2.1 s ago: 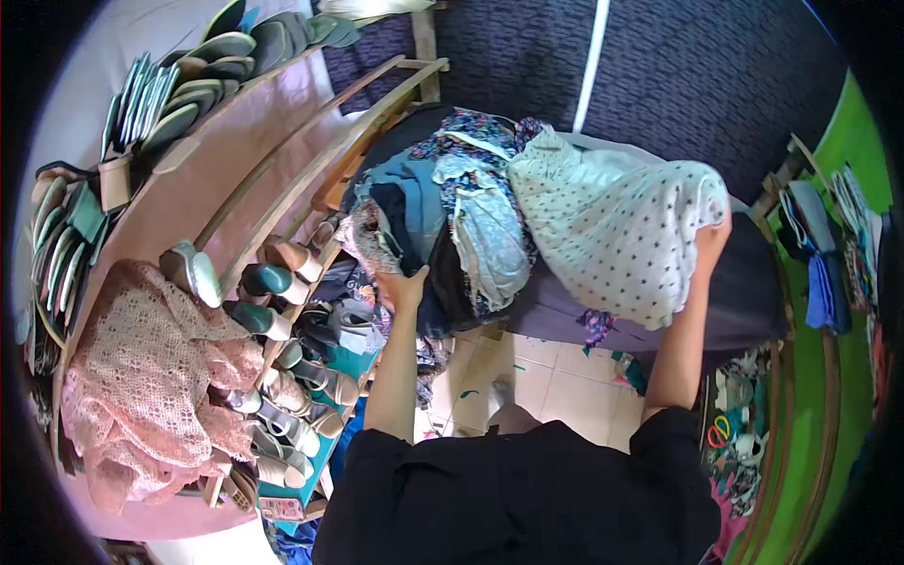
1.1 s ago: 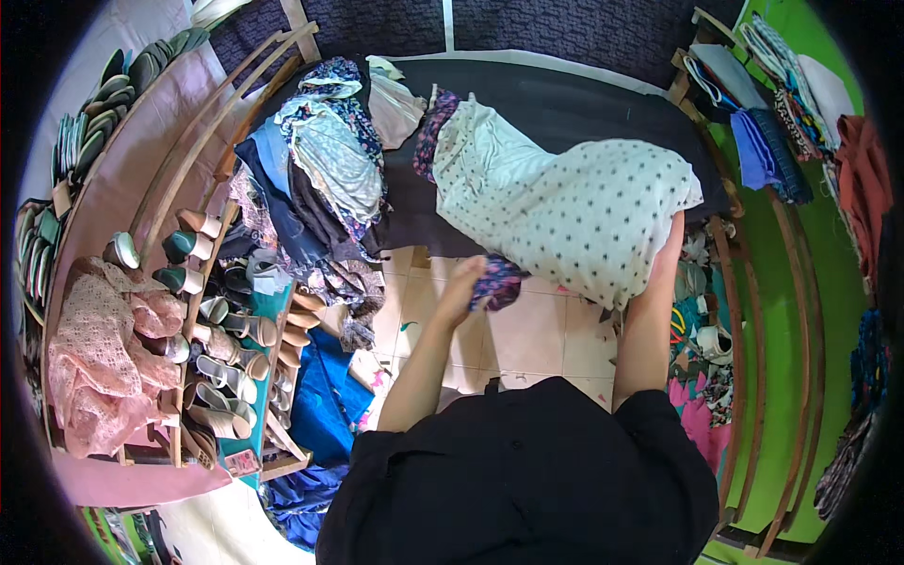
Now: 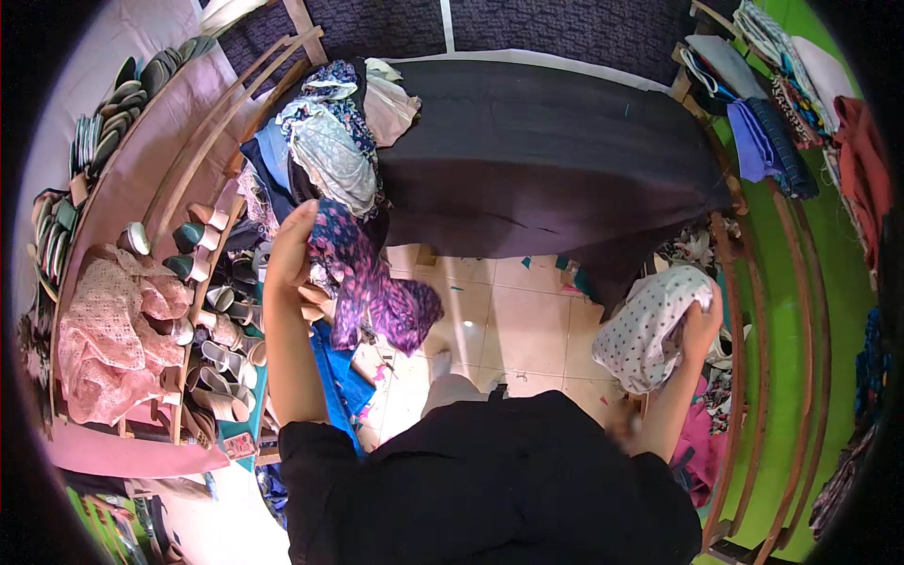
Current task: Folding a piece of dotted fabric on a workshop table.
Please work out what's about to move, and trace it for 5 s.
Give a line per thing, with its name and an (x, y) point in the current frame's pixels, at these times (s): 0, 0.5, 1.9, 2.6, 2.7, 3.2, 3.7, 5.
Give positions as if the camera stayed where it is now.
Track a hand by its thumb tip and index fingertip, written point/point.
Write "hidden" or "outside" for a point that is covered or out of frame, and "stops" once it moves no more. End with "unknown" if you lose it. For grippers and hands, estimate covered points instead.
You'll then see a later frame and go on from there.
white dotted fabric: (650, 328) (605, 325) (514, 275) (494, 277) (484, 283) (445, 242) (541, 302) (531, 273)
purple floral fabric: (364, 282) (306, 179) (365, 173) stops
left hand: (311, 204)/(325, 203) outside (447, 269)/(458, 245) (463, 221)/(475, 216) (455, 211)/(467, 204) (355, 179)/(366, 166) (502, 273)/(471, 236) (399, 260)/(403, 250)
right hand: (697, 303)/(705, 278) (668, 306)/(676, 281) (570, 263)/(585, 242) (490, 348)/(502, 280) (484, 314)/(499, 277) (526, 319)/(522, 312) (556, 243)/(546, 237) (667, 190)/(641, 177)

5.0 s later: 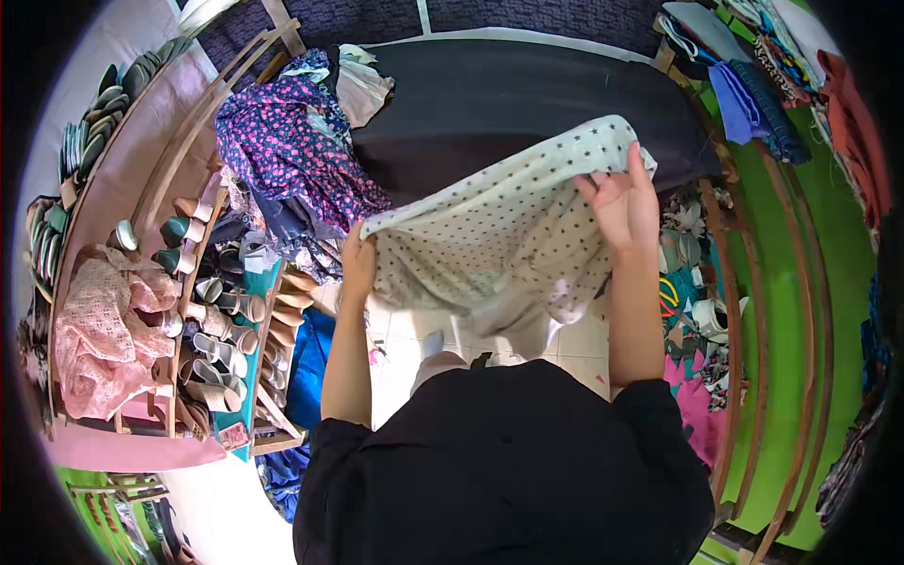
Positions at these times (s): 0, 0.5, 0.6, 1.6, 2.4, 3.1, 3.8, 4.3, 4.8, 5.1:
white dotted fabric: (497, 240) (448, 277) (455, 280) (492, 265) (504, 176) (507, 188) (501, 199) (543, 77) outside (555, 1)
left hand: (370, 237)/(373, 226) (433, 192)/(445, 199) (439, 190)/(450, 197) (447, 244)/(447, 239) (287, 141)/(289, 126) (221, 158)/(223, 141) (250, 128)/(263, 123) outside outside outside
right hand: (634, 145)/(606, 134) (457, 301)/(468, 248) (463, 283)/(479, 240) (508, 183)/(506, 192) (748, 143)/(750, 123) (750, 160)/(748, 145) (716, 149)/(705, 146) (731, 27)/outside unknown

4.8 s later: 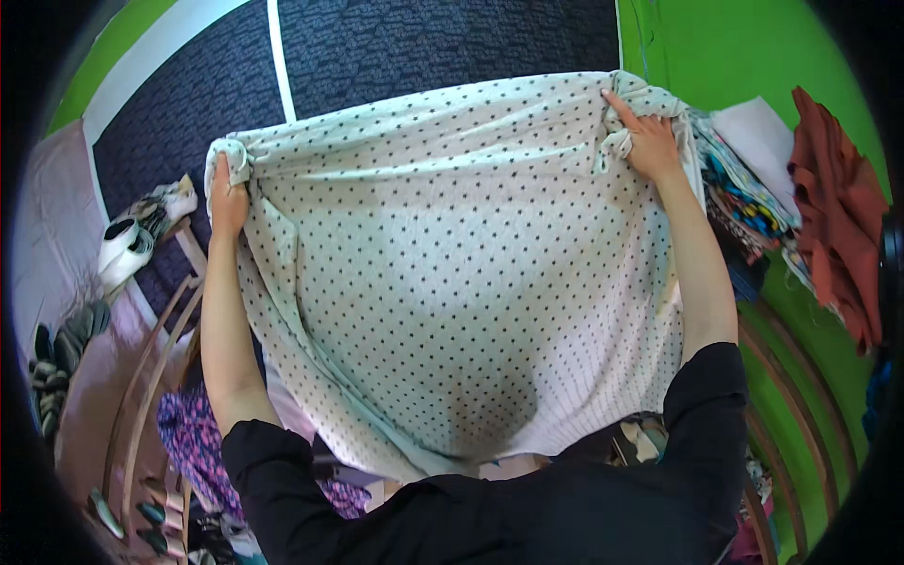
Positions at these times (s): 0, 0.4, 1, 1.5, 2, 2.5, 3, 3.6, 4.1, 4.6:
white dotted fabric: (459, 275) (451, 279) (481, 455) (468, 463) (422, 444) (432, 463) (431, 478) (432, 484) (432, 493) (411, 502)
left hand: (233, 167)/(226, 149) (253, 160)/(259, 150) (342, 397)/(296, 347) (298, 467)/(300, 452) (445, 485)/(432, 461) (523, 498)/(535, 479) (513, 504)/(523, 493) (513, 524)/(522, 512) (464, 490)/(460, 481) (500, 510)/(493, 497)
right hand: (612, 133)/(608, 93) (616, 143)/(611, 107) (573, 452)/(573, 432) (533, 483)/(531, 471) (519, 497)/(538, 477) (553, 509)/(571, 482) (532, 527)/(543, 497) (536, 544)/(543, 513) (523, 539)/(529, 523) (523, 535)/(529, 530)

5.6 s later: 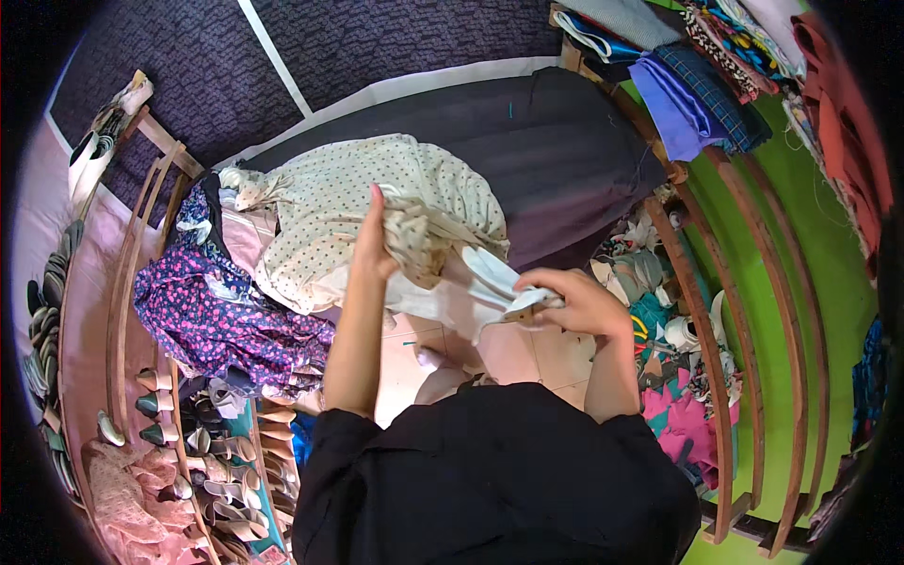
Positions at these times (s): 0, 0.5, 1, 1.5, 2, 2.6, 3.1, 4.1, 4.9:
white dotted fabric: (381, 226) (380, 223) (366, 224) (367, 224) (364, 232) (354, 236) (368, 239) (292, 289) (326, 293)
left hand: (372, 188)/(407, 202) (425, 259)/(448, 258) (413, 243)/(438, 247) (435, 272)/(430, 257) (376, 256)/(399, 253) (396, 290)/(423, 280) (342, 366)/(355, 335) (117, 391)/(131, 362) unknown
right hand: (543, 312)/(525, 289) (469, 301)/(453, 274) (454, 294)/(454, 274) (442, 285)/(436, 273) (480, 315)/(458, 305) (425, 292)/(435, 284) (449, 339)/(437, 318) (348, 336)/(362, 304) (529, 317)/(532, 308)

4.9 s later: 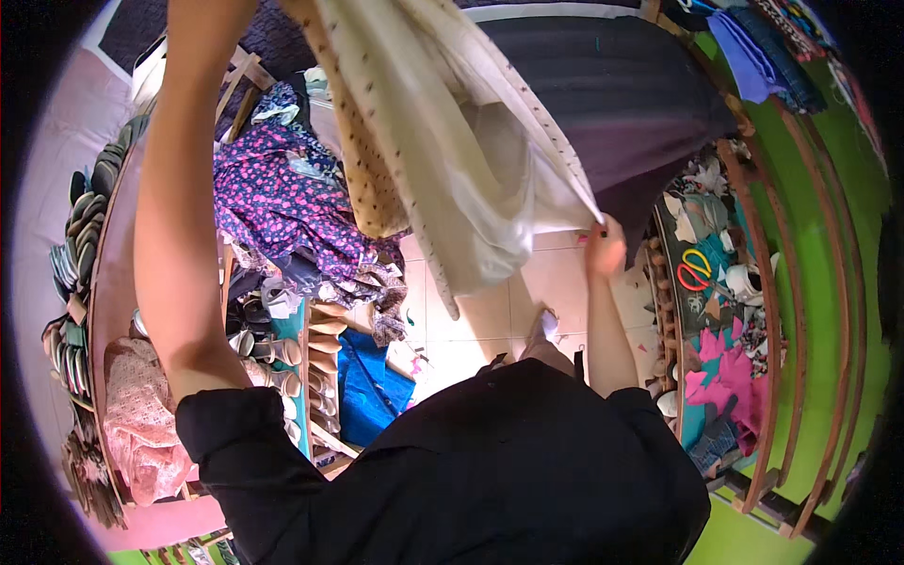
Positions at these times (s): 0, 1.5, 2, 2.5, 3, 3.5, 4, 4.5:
white dotted fabric: (445, 141) (363, 105) (333, 154) (547, 285) (498, 305) (494, 296) (414, 199) (393, 139)
right hand: (598, 224)/(600, 216) (435, 280)/(431, 254) (494, 297)/(496, 273) (801, 395)/(814, 360) (635, 216)/(637, 206) (526, 239)/(527, 215) (484, 248)/(502, 234) (459, 198)/(460, 189)

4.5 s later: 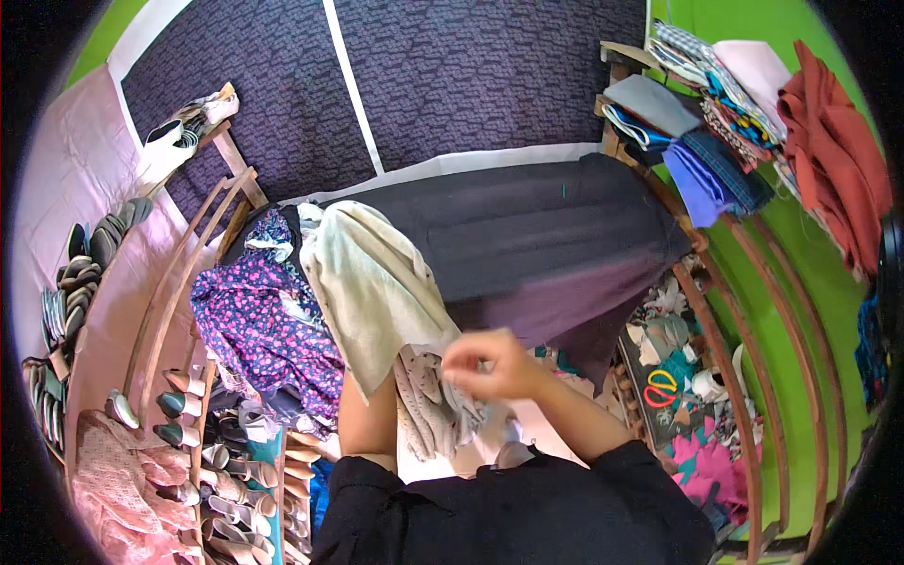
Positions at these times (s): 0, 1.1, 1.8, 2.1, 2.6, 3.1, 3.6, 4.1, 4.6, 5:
white dotted fabric: (388, 311) (460, 236) (479, 245) (441, 234) (448, 233) (460, 279) (461, 376) (467, 392) (460, 317) (460, 284)
left hand: (351, 251)/(354, 232) (360, 198)/(364, 188) (371, 196)/(376, 185) (398, 196)/(401, 188) (420, 187)/(418, 182) (413, 248)/(408, 236) (291, 398)/(286, 360) (246, 340)/(239, 329) (230, 228)/(243, 219) (245, 194)/(247, 186)
right hand: (449, 377)/(449, 368) (541, 211)/(534, 208) (576, 203)/(566, 198) (467, 259)/(460, 224) (478, 266)/(474, 262) (535, 266)/(537, 261) (701, 265)/(695, 243) (729, 271)/(721, 260) (721, 187)/(732, 172) (716, 181)/(728, 176)

